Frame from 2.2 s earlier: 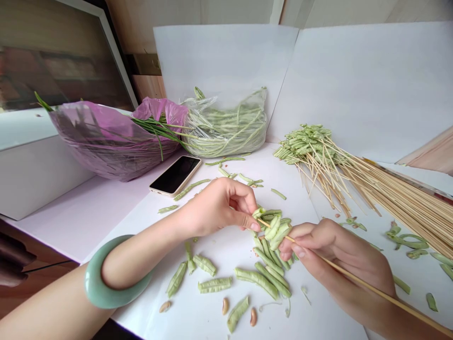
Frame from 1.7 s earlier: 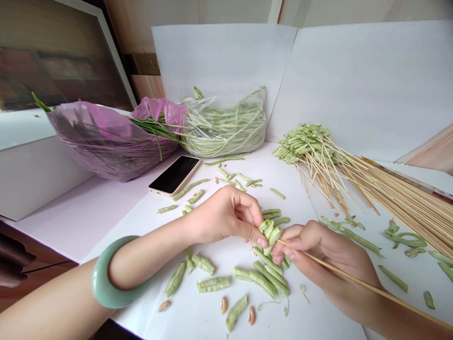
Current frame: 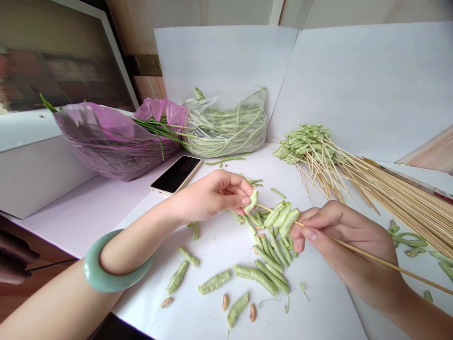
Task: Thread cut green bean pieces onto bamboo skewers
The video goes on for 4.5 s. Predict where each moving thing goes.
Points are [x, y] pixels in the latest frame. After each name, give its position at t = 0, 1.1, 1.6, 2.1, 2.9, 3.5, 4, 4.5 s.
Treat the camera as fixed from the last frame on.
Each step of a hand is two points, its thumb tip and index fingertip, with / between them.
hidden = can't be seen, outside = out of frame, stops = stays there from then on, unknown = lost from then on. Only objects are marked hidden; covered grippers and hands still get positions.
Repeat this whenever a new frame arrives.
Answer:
bamboo skewer with several bean pieces: [336, 241] [338, 243] [336, 246] [337, 246] [335, 247] [274, 172] [251, 169] [249, 182]
cut green bean piece: [274, 214] [274, 214] [271, 219] [269, 220] [265, 219] hidden hidden hidden
cut green bean piece: [252, 201] [256, 204] [258, 210] [259, 213] [258, 215] [214, 151] [182, 137] [196, 145]
left hand: [255, 205]/[257, 204] [265, 208]/[261, 206] [262, 213]/[265, 215] [267, 217]/[268, 217] [267, 220]/[266, 217] [217, 148]/[215, 153] [181, 135]/[187, 143] [198, 143]/[204, 146]
right hand: [305, 228]/[309, 234] [302, 227]/[310, 238] [298, 230]/[305, 241] [297, 230]/[302, 241] [289, 230]/[296, 238] [331, 183]/[336, 178] [311, 193]/[309, 190] [287, 211]/[277, 217]

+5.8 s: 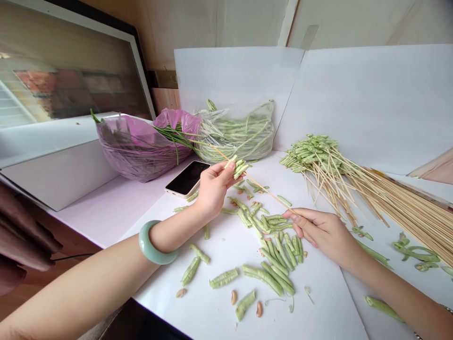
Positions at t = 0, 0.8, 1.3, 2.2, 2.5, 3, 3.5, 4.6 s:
bamboo skewer with several bean pieces: [251, 179] [283, 160] [287, 162] [280, 172] [279, 173] [280, 174] [280, 176] [276, 174]
cut green bean piece: [232, 162] [255, 149] [261, 152] [250, 163] [249, 165] [251, 165] [252, 169] [247, 165]
cut green bean piece: hidden [232, 208] [226, 167] [220, 158] [220, 159] [220, 159] [226, 163] [238, 163]
left hand: [239, 162]/[239, 171] [230, 212]/[235, 211] [228, 172]/[230, 171] [224, 159]/[223, 160] [224, 160]/[223, 159] [224, 161]/[224, 161] [232, 166]/[230, 166] [239, 163]/[235, 166]
right hand: [289, 215]/[282, 219] [342, 190]/[337, 183] [345, 189]/[345, 179] [341, 198]/[342, 188] [340, 198]/[343, 188] [343, 196]/[345, 188] [340, 200]/[343, 191] [333, 198]/[332, 191]

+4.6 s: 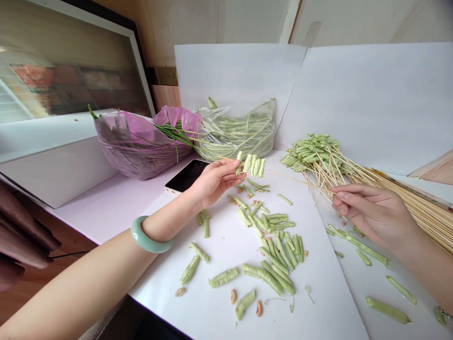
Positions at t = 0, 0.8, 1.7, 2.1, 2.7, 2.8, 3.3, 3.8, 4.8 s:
bamboo skewer with several bean pieces: [277, 173] [294, 161] [290, 173] [289, 173] [291, 174] [291, 174] [291, 177] [289, 177] [280, 177]
cut green bean piece: [248, 163] [265, 149] [263, 166] [263, 166] [264, 167] [264, 167] [265, 170] [263, 170] [251, 169]
cut green bean piece: [239, 161] [256, 147] [255, 166] [255, 166] [255, 167] [255, 167] [256, 170] [254, 170] [242, 169]
cut green bean piece: hidden [245, 216] [230, 160] [230, 161] [231, 161] [231, 161] [235, 166] stops
left hand: [240, 162]/[236, 164] [240, 216]/[245, 221] [231, 161]/[232, 164] [230, 162]/[232, 164] [230, 161]/[232, 164] [230, 162]/[232, 164] [240, 168]/[237, 169] [243, 169]/[238, 170] [241, 164]/[241, 166]
right hand: [335, 198]/[335, 191] [352, 191]/[356, 182] [351, 196]/[353, 187] [350, 196]/[353, 188] [355, 196]/[356, 188] [355, 195]/[355, 188] [355, 198]/[356, 190] [352, 199]/[355, 190] [336, 200]/[337, 193]

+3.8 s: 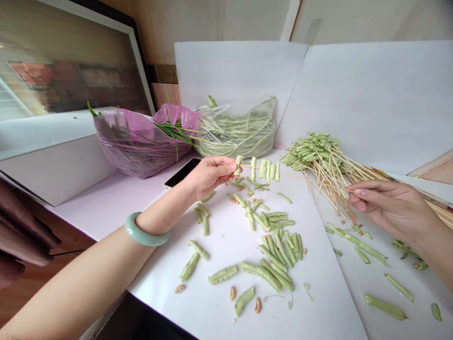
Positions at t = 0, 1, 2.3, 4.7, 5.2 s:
bamboo skewer with several bean pieces: [289, 176] [279, 176] [316, 143] hidden hidden
cut green bean piece: [263, 169] [251, 167] [283, 127] hidden hidden
cut green bean piece: [253, 169] [242, 167] [277, 124] hidden hidden
cut green bean piece: [238, 165] [236, 164] [271, 121] hidden hidden
left hand: [242, 167]/[238, 168] [241, 162]/[241, 164] [239, 165]/[235, 159] [248, 182]/[243, 173] [255, 215]/[266, 215]
right hand: [351, 197]/[354, 188] [336, 199]/[337, 192] [360, 181]/[367, 176] unknown

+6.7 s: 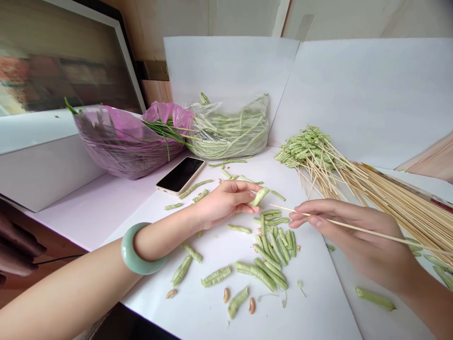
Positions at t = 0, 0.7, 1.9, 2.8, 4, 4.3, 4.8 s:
pale bamboo skewer: [350, 227] [344, 237] [342, 246] [339, 254] [330, 267] [335, 259] [325, 264]
wide green bean piece: [259, 197] [261, 203] [262, 211] [257, 194] [263, 197] [262, 196] [263, 200]
left hand: [260, 198]/[266, 194] [269, 204]/[265, 202] [268, 217]/[264, 213] [261, 198]/[261, 197] [266, 205]/[263, 207] [263, 194]/[267, 200] [269, 204]/[264, 210]
right hand: [318, 217]/[307, 211] [302, 219]/[288, 220] [295, 227]/[284, 228] [313, 245]/[322, 249] [309, 253]/[299, 243] [313, 252]/[312, 251] [310, 252]/[292, 239]

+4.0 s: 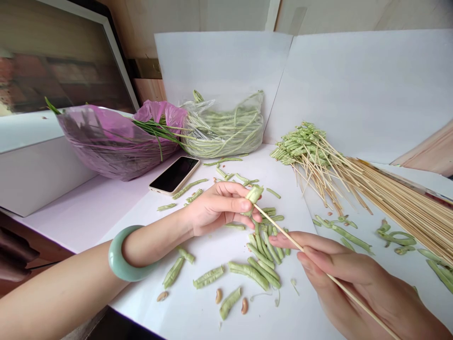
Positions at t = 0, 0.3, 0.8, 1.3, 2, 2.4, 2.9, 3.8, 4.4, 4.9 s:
pale bamboo skewer: [319, 266] [323, 258] [314, 263] [309, 253] [319, 232] [339, 197] [331, 196] [317, 212] stops
wide green bean piece: [253, 196] [252, 195] [252, 199] [263, 214] [278, 208] [311, 187] [307, 187] [287, 198] stops
long green bean piece: [249, 272] [249, 272] [249, 272] [249, 272] [249, 272] [252, 273] [238, 175] [240, 176] stops
left hand: [255, 204]/[253, 206] [252, 193]/[258, 199] [258, 203]/[254, 209] [267, 211]/[265, 211] [266, 220]/[265, 219] [245, 284]/[258, 283] [243, 178]/[246, 171] [244, 179]/[244, 171] [244, 180]/[245, 174] [246, 182]/[247, 175]
right hand: [298, 252]/[288, 242] [303, 251]/[301, 250] [300, 251]/[282, 239] [293, 246]/[295, 246] [315, 231]/[331, 244] [344, 197]/[372, 214] [335, 197]/[362, 215] [320, 215]/[338, 226] [319, 215]/[338, 226] [317, 215]/[332, 225]

